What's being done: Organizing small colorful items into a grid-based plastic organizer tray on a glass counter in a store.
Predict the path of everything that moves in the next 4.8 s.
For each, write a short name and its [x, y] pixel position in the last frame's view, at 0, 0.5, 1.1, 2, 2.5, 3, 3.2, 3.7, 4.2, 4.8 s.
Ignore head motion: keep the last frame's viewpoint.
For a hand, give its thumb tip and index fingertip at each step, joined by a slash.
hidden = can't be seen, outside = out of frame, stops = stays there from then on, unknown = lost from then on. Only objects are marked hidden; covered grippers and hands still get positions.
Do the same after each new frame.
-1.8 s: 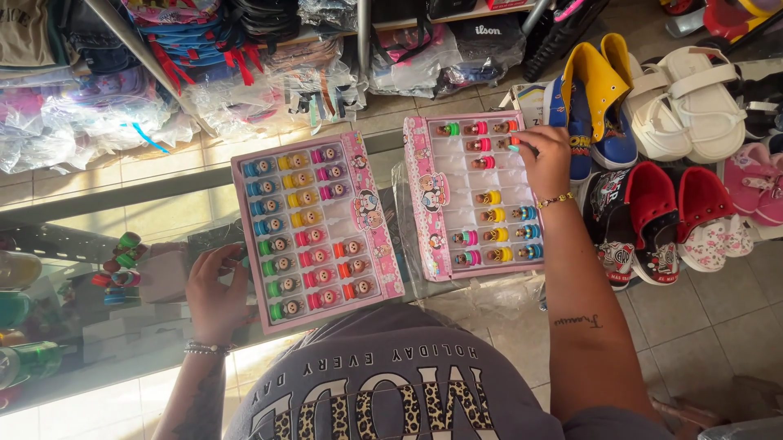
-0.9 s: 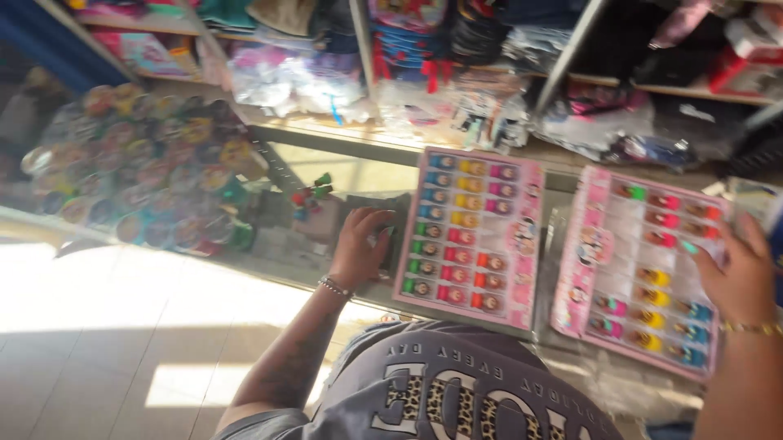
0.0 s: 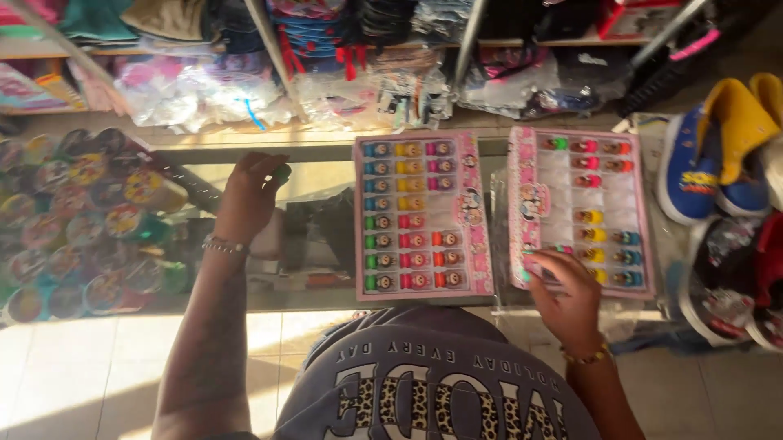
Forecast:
green toy stamp: [281, 174] [484, 280] [604, 252] [554, 162] stops
green toy stamp: [258, 205] [258, 205] [258, 205] [258, 205] [258, 205] [258, 205] [261, 206] [392, 233] [455, 262] [569, 179]
left hand: [280, 174]/[285, 157] [483, 294]/[486, 263] [438, 239]/[436, 215] [335, 242]/[329, 229] [335, 243]/[329, 229] [228, 215]/[219, 203] [259, 220]/[253, 209] [398, 247]/[410, 218] [458, 260]/[452, 253] [330, 220]/[337, 225]
right hand: [527, 272]/[526, 257] [483, 296]/[494, 262] [604, 256]/[606, 238] [559, 163]/[561, 155] [563, 166]/[564, 159] [550, 214]/[548, 198] [527, 233]/[521, 224] [437, 271]/[438, 248] [454, 270]/[460, 257] [579, 185]/[580, 170]

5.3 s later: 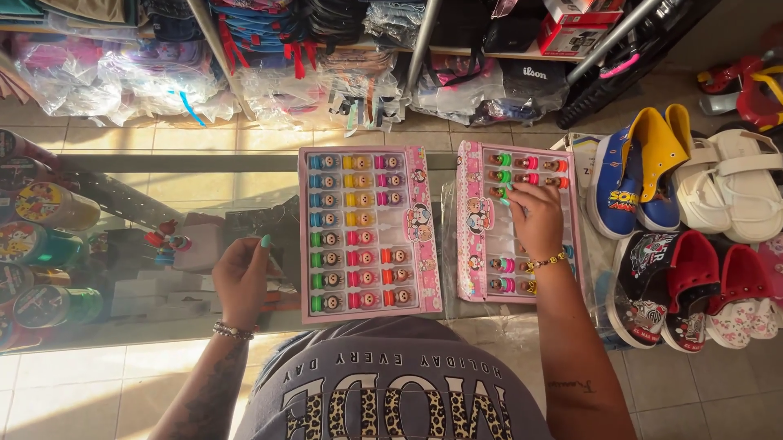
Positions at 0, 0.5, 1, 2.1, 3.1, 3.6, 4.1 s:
magenta toy stamp: [177, 243] [172, 247] [167, 251] [410, 308] [509, 252] [507, 252] [494, 258]
left hand: [265, 241]/[271, 245] [273, 254]/[275, 259] [168, 255]/[163, 238] [404, 301]/[406, 289] [347, 275]/[353, 272] [310, 272]/[304, 248] [321, 277]/[316, 251]
right hand: [510, 200]/[507, 191] [525, 207]/[509, 194] [483, 268]/[474, 257] [404, 322]/[417, 288] [516, 254]/[513, 246] [519, 250]/[505, 241] [524, 259]/[514, 244]

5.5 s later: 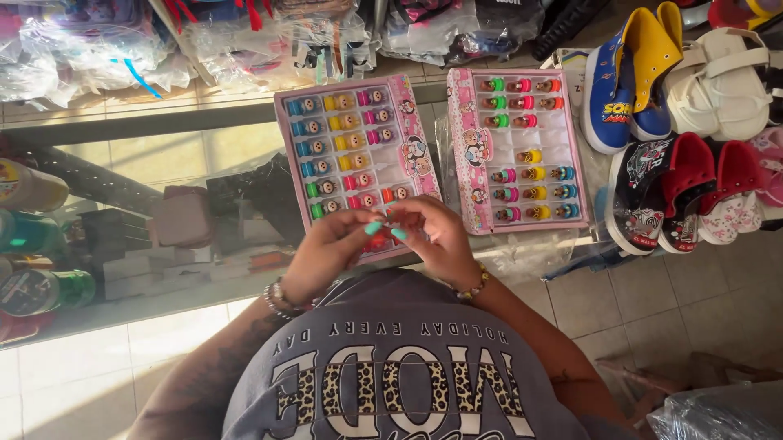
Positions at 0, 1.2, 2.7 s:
orange toy stamp: [384, 224] [445, 210] [384, 175]
left hand: [374, 228]/[380, 222] [301, 197]/[306, 193] [282, 219]/[280, 202]
right hand: [395, 230]/[392, 206] [439, 220]/[453, 203] [391, 177]/[385, 166]

